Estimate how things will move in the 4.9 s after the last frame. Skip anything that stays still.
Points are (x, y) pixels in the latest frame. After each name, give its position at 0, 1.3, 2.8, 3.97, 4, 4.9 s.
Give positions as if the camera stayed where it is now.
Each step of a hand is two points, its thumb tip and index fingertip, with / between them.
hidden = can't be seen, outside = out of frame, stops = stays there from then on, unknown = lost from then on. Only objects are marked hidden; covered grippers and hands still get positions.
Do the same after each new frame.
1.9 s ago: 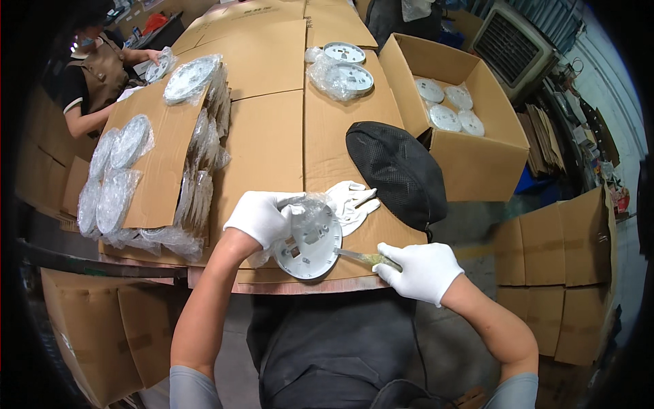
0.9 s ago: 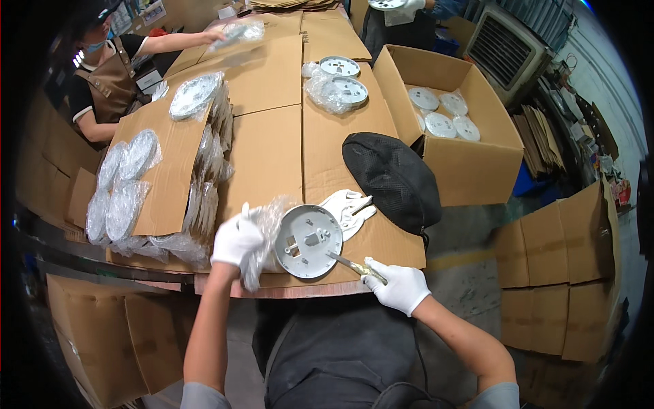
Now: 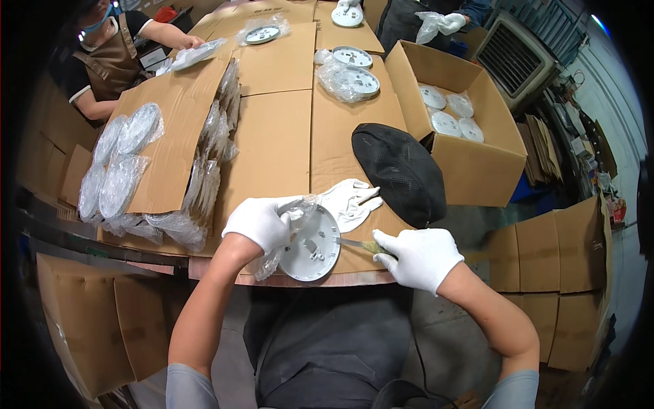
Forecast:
metal file with yellow-green handle: (368, 246) (364, 244) (377, 219) (371, 216) (374, 214) (380, 202)
round grey metal plate: (309, 242) (310, 238) (328, 109) (358, 104) stops
clear bubble wrap bag: (289, 227) (293, 219) (310, 123) (330, 103) stops
round grey metal plate: (139, 129) (139, 129) (139, 129) (139, 129) (139, 129) (180, 155)
clear bubble wrap bag: (141, 129) (141, 129) (141, 129) (141, 129) (141, 129) (174, 153)
left hand: (283, 217)/(291, 206) (292, 207)/(301, 205) (310, 127)/(292, 93) (284, 111)/(280, 108) (274, 112)/(273, 111) (213, 164)/(205, 141)
right hand: (383, 257)/(383, 239) (377, 252)/(384, 243) (380, 232)/(383, 220) (376, 228)/(379, 218) (379, 227)/(382, 217) (382, 215)/(386, 205)

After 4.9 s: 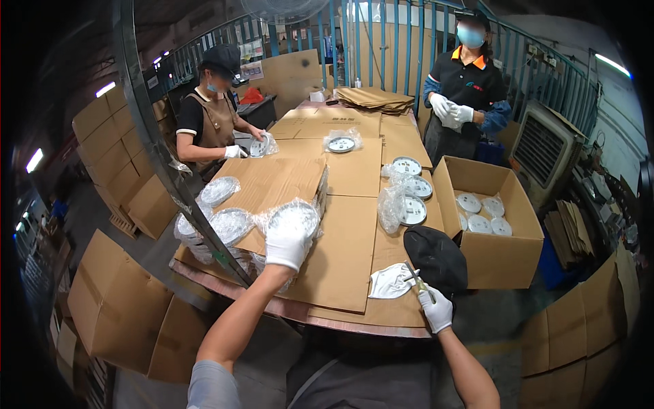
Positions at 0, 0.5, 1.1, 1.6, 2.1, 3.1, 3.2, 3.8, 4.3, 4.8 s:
metal file with yellow-green handle: (419, 283) (413, 290) (426, 305) (408, 299) (409, 300) (412, 303) (412, 301) (405, 321) (401, 325) (397, 324)
round grey metal plate: (293, 222) (374, 311) (370, 327) (378, 350) (368, 330) (375, 309) (378, 306) (379, 295) stops
clear bubble wrap bag: (289, 220) (371, 306) (373, 321) (385, 342) (364, 333) (359, 330) (360, 324) (362, 295) (360, 302) (362, 309)
left hand: (310, 235)/(309, 219) (355, 341)/(355, 339) (352, 330)/(356, 322) (357, 344)/(359, 321) (355, 331)/(345, 310) (356, 311)/(348, 290) (355, 303)/(350, 281) (360, 301)/(365, 277) (352, 305)/(357, 277) (351, 303)/(354, 277)
right hand: (419, 292)/(423, 286) (396, 302)/(395, 298) (408, 310)/(401, 316) (394, 316)/(386, 315) (390, 328)/(383, 326) (394, 315)/(396, 318) (398, 313)/(400, 317) (415, 330)/(415, 318) (411, 338)/(411, 326) (405, 341)/(407, 325)

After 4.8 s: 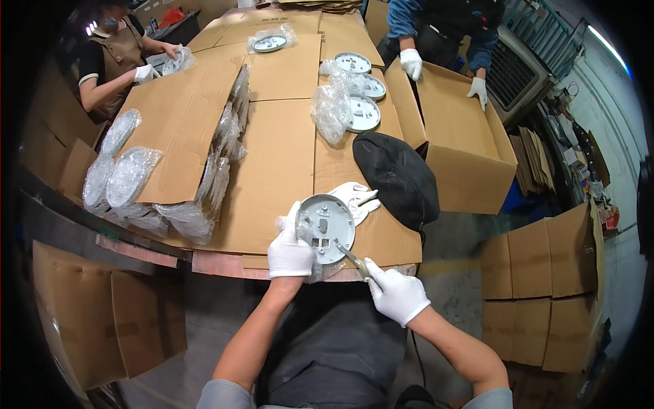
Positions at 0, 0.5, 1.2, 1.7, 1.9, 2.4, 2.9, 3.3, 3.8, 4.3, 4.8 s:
metal file with yellow-green handle: (356, 261) (365, 263) (356, 263) (363, 262) (358, 263) (352, 260) (374, 252) (362, 250) (361, 256) (364, 253) (361, 258)
round grey metal plate: (324, 229) (332, 235) (325, 229) (328, 234) (321, 232) (319, 229) (319, 236) (321, 236) (313, 234) stops
clear bubble wrap bag: (310, 247) (307, 239) (310, 247) (304, 235) (297, 235) (305, 244) (310, 214) (315, 216) (299, 211) (303, 211) (296, 211)
left hand: (294, 239)/(294, 204) (312, 241)/(308, 211) (301, 238)/(297, 206) (305, 242)/(302, 211) (297, 241)/(294, 208) (291, 236)/(290, 202) (309, 222)/(322, 201) (318, 216)/(326, 204) (309, 212)/(318, 198) (307, 212)/(319, 196) (306, 211)/(315, 200)
right hand: (369, 283)/(368, 262) (377, 269)/(375, 260) (370, 282)/(368, 265) (375, 269)/(372, 259) (370, 271)/(369, 264) (366, 276)/(363, 260) (385, 262)/(383, 247) (373, 258)/(371, 246) (375, 266)/(372, 253) (376, 260)/(376, 249) (373, 264)/(372, 255)

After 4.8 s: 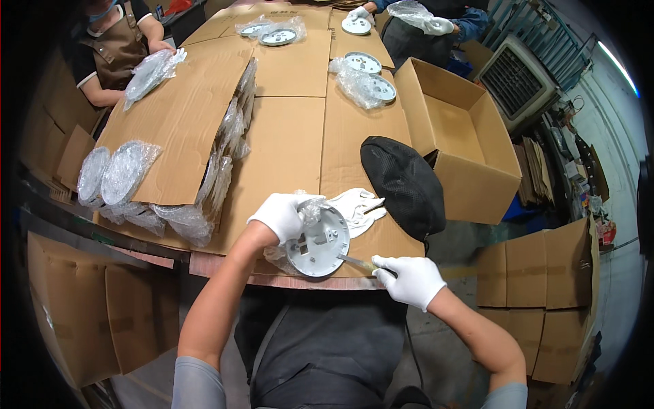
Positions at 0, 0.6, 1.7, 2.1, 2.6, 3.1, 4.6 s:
metal file with yellow-green handle: (366, 266) (358, 267) (368, 249) (367, 252) (375, 251) (371, 254) (367, 255)
clear bubble wrap bag: (301, 215) (285, 246) (306, 211) (305, 209) (308, 207) (310, 207) (319, 216)
left hand: (313, 215)/(321, 204) (294, 257)/(274, 228) (303, 210)/(311, 205) (301, 211)/(309, 205) (303, 213)/(312, 206) (306, 209)/(313, 205) (318, 223)/(319, 216)
right hand: (378, 272)/(377, 263) (366, 279)/(367, 267) (382, 256)/(389, 252) (379, 259)/(379, 247) (385, 254)/(389, 245) (382, 258)/(386, 253) (378, 263)/(396, 266)

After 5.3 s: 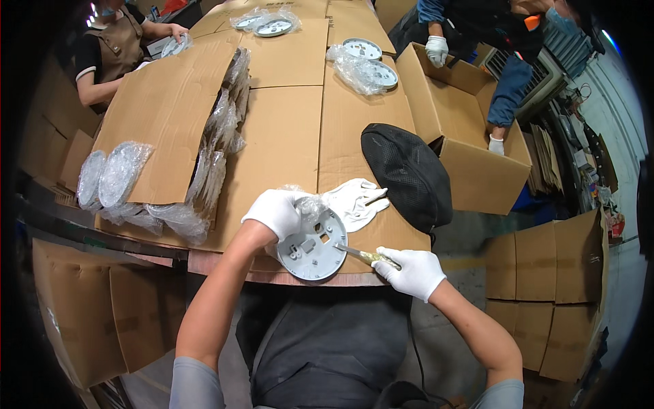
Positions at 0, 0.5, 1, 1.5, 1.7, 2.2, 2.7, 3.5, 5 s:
metal file with yellow-green handle: (364, 256) (372, 255) (370, 258) (365, 260) (364, 260) (377, 247) (365, 236) (370, 239) (385, 237)
round grey metal plate: (312, 243) (318, 245) (317, 243) (313, 240) (315, 239) (310, 240) (311, 236) (312, 234) (352, 115)
clear bubble wrap bag: (307, 209) (313, 210) (310, 210) (285, 264) (291, 253) (309, 220) (304, 211) (305, 210) (332, 106)
left hand: (298, 212)/(311, 205) (316, 214)/(318, 207) (322, 211)/(319, 211) (267, 257)/(273, 242) (287, 255)/(289, 234) (295, 214)/(300, 191) (299, 207)/(302, 196) (298, 204)/(302, 190) (330, 104)/(312, 82)
right hand: (379, 264)/(384, 256) (382, 261)/(403, 266) (384, 265)/(391, 260) (374, 270)/(379, 260) (373, 270)/(379, 260) (388, 253)/(401, 248) (376, 244)/(389, 242) (382, 247)/(386, 235) (388, 248)/(390, 237)

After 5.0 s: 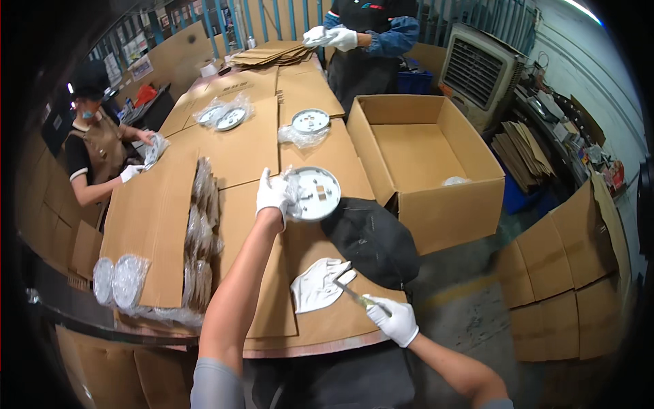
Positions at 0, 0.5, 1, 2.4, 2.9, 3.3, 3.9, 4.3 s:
metal file with yellow-green handle: (362, 300) (362, 306) (362, 300) (371, 273) (335, 292) (341, 295) (353, 322) (344, 323)
round grey metal plate: (310, 193) (317, 157) stops
clear bubble wrap bag: (288, 191) (299, 150) (293, 155) (248, 184) stops
round grey metal plate: (129, 281) (129, 281) (129, 281) (185, 247) (212, 263) (281, 328) (271, 331) (278, 326)
clear bubble wrap bag: (131, 280) (131, 280) (131, 280) (186, 245) (212, 262) (287, 330) stops
left hand: (288, 188)/(270, 169) (300, 150)/(284, 145) (282, 159)/(279, 150) (163, 254)/(158, 253) (188, 252)/(180, 243) (256, 320)/(255, 297) (278, 343)/(264, 317) (263, 337)/(258, 315)
right hand: (366, 309)/(368, 298) (365, 315)/(366, 303) (365, 310)/(367, 298) (371, 286)/(377, 279) (314, 311)/(315, 299) (315, 317)/(317, 316) (329, 344)/(320, 320) (320, 347)/(317, 330)

